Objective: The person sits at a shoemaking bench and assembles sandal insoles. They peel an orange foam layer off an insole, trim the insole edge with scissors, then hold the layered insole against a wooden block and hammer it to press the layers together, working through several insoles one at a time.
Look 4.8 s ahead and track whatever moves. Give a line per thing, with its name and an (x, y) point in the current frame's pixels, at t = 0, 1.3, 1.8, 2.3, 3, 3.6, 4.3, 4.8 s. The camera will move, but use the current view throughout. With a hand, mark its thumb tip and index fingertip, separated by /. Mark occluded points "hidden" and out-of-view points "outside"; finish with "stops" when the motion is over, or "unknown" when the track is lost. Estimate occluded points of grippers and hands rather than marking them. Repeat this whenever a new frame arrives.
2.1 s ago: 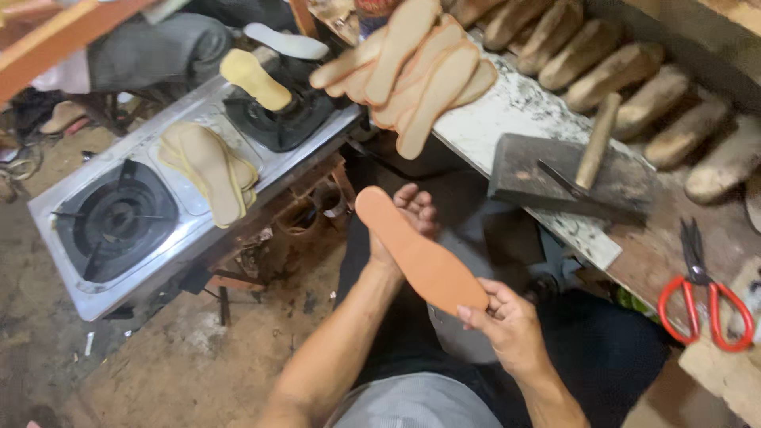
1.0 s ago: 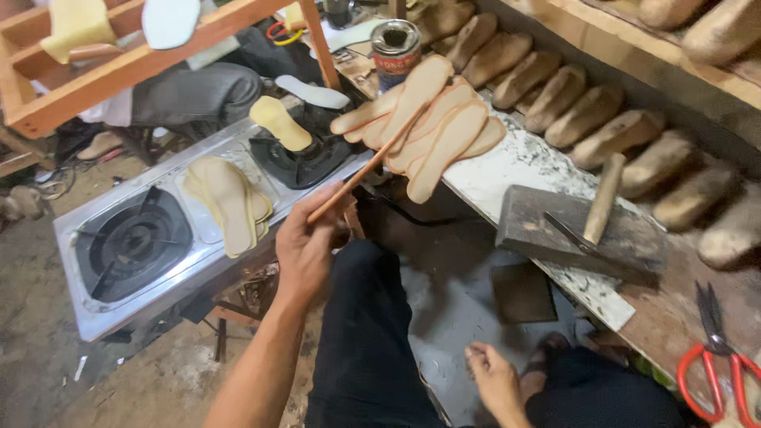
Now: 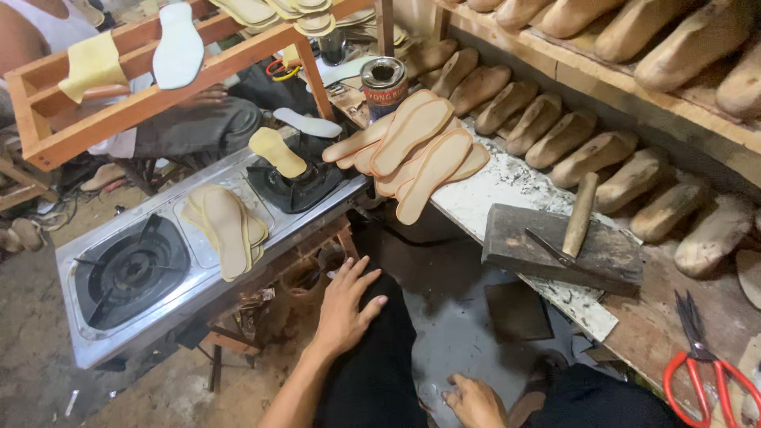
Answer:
orange and tan insole with yellowish rim: (226, 231) (226, 231) (226, 231) (226, 231) (221, 209) (210, 208) (449, 298) (429, 302)
left hand: (382, 297)/(375, 268) (396, 301)/(396, 318) (390, 313)/(387, 328) (358, 338)/(355, 353) (205, 235)/(237, 237) (232, 237)/(246, 227) (434, 323)/(453, 313) (436, 318)/(440, 308)

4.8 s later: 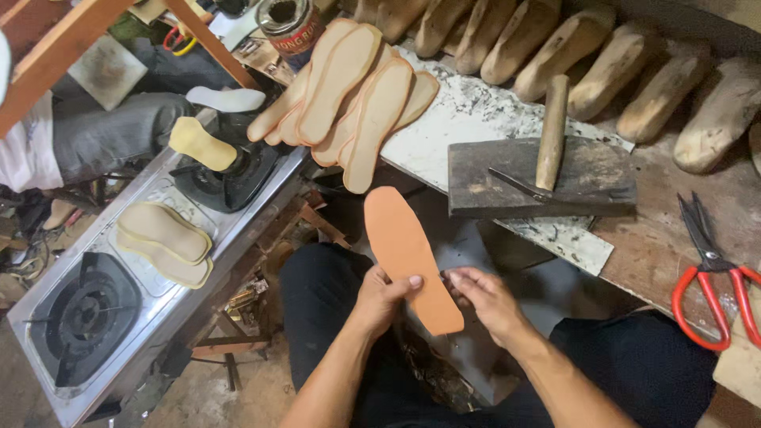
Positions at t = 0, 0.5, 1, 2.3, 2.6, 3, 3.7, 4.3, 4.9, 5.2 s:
orange and tan insole with yellowish rim: (413, 259) (428, 288) (442, 300) (444, 318) (424, 328) (400, 298) (406, 307) (422, 326) (420, 327) (403, 312)
red-handled scissors: (713, 263) (713, 263) (713, 263) (713, 263) (713, 263) (726, 263) (520, 389) (486, 388) (481, 390) (480, 394)
left hand: (416, 281)/(420, 269) (424, 302)/(433, 290) (433, 309)/(448, 300) (428, 300)/(446, 306) (419, 344)/(433, 337) (400, 312)/(409, 300) (401, 301)/(411, 294) (422, 320)/(433, 313) (421, 327)/(431, 323) (404, 310)/(411, 304)
right hand: (455, 280)/(442, 279) (449, 299)/(445, 301) (461, 295)/(454, 298) (459, 338)/(467, 327) (558, 343)/(576, 317) (701, 310)/(719, 295) (506, 397)/(525, 365) (463, 420)/(497, 378) (461, 423)/(493, 382) outside/(489, 388)

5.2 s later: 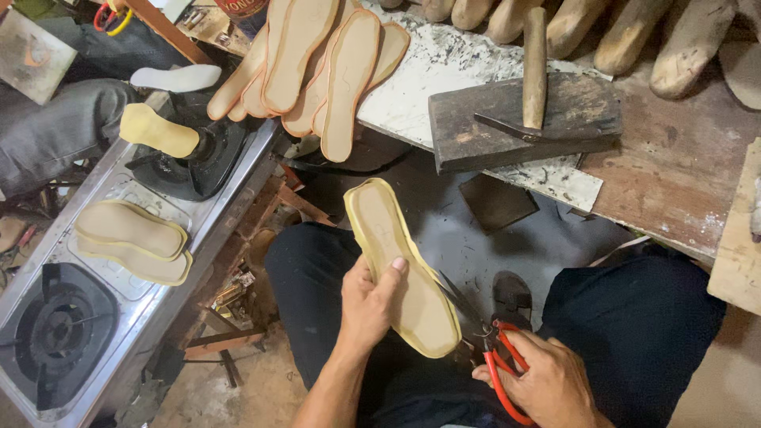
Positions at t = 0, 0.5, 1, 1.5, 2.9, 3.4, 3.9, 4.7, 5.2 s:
orange and tan insole with yellowish rim: (402, 267) (406, 270) (406, 276) (418, 290) (394, 245) (423, 253) (411, 254) (433, 272) (436, 268)
red-handled scissors: (489, 333) (480, 331) (472, 327) (472, 325) (648, 188) (651, 162) stops
left hand: (404, 263)/(410, 257) (408, 268)/(413, 264) (410, 272)/(415, 269) (421, 285)/(426, 283) (394, 249)/(399, 240) (404, 236)/(421, 232) (415, 244)/(413, 227) (430, 258)/(436, 249) (425, 248)/(438, 245)
right hand: (469, 373)/(495, 328) (463, 366)/(487, 334) (459, 363)/(483, 326) (455, 361)/(480, 326) (631, 225)/(650, 230) (465, 261)/(465, 243) (459, 261)/(443, 262) (453, 276)/(451, 272) (472, 263)/(461, 268)

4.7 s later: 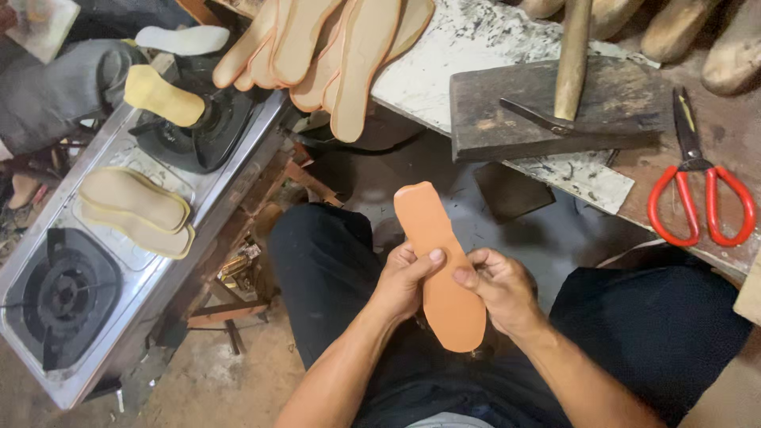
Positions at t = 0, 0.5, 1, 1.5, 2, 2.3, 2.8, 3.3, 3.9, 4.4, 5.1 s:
orange and tan insole with yellowish rim: (441, 266) (445, 263) (462, 281) (459, 282) (467, 292) (467, 287) (465, 296) (472, 303) (464, 295) (456, 287) (461, 294)
left hand: (439, 253)/(446, 243) (435, 242)/(448, 239) (442, 240)/(444, 236) (443, 248)/(445, 242) (453, 255)/(457, 248) (455, 254)/(457, 246) (452, 247)/(455, 242) (463, 262)/(467, 256) (466, 267)/(467, 261) (464, 265)/(465, 259) (463, 261)/(465, 257)
right hand: (461, 272)/(460, 267) (482, 260)/(471, 264) (468, 274)/(470, 266) (488, 258)/(471, 257) (494, 254)/(485, 254) (472, 266)/(477, 260) (487, 260)/(481, 252) (498, 258)/(493, 260) (490, 265)/(488, 264) stops

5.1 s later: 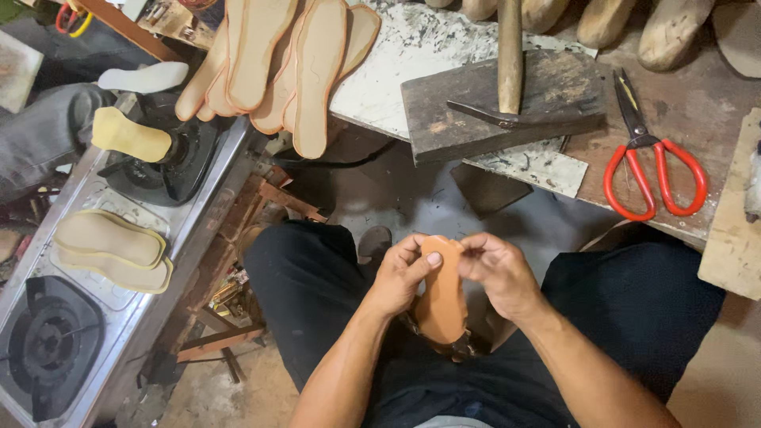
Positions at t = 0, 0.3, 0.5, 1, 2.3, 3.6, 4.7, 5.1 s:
orange and tan insole with yellowish rim: (441, 289) (441, 295) (442, 297) (437, 289) (439, 240) (390, 234) (419, 223) (424, 234)
left hand: (439, 256)/(442, 252) (440, 267)/(443, 260) (441, 270)/(444, 262) (441, 270)/(443, 263) (440, 272)/(439, 258) (431, 283)/(435, 268) (430, 267)/(432, 243) (428, 275)/(437, 250)
right hand: (465, 260)/(459, 252) (471, 261)/(466, 263) (476, 261)/(469, 262) (472, 266)/(468, 267) (477, 243)/(480, 237) (464, 271)/(460, 276) (454, 273)/(458, 264) (462, 265)/(459, 269)

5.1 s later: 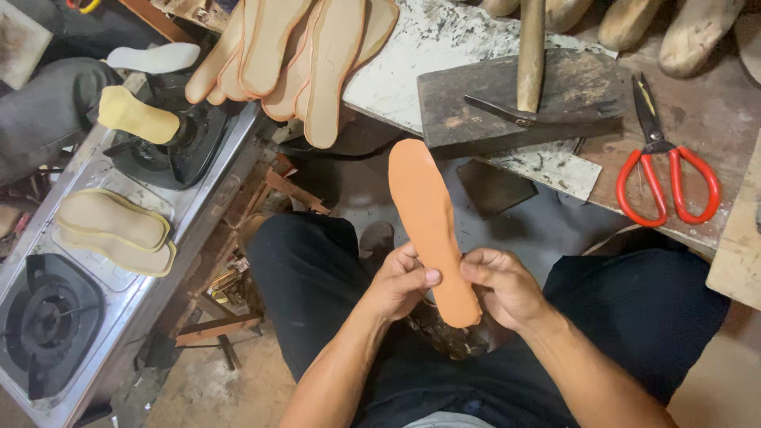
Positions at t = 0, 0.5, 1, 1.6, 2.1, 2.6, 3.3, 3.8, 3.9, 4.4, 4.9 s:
orange and tan insole with yellowish rim: (433, 232) (449, 242) (444, 257) (444, 282) (449, 291) (452, 294) (455, 290) (454, 298) (454, 299) (441, 283) (446, 271)
left hand: (436, 273)/(445, 248) (448, 283)/(460, 257) (432, 254)/(431, 232) (436, 258)/(438, 239) (441, 260)/(443, 244) (445, 266)/(452, 248) (451, 275)/(457, 254) (451, 277)/(452, 268) (451, 279)/(453, 268) (449, 283)/(457, 272) (443, 280)/(453, 272)
right hand: (469, 264)/(465, 268) (474, 260)/(467, 260) (465, 271)/(467, 268) (460, 270)/(462, 264) (468, 264)/(470, 252) (487, 249)/(477, 251) (492, 251)/(481, 248) (479, 263)/(478, 264) (480, 258)/(479, 262) (468, 275)/(468, 271) (461, 277)/(464, 272)

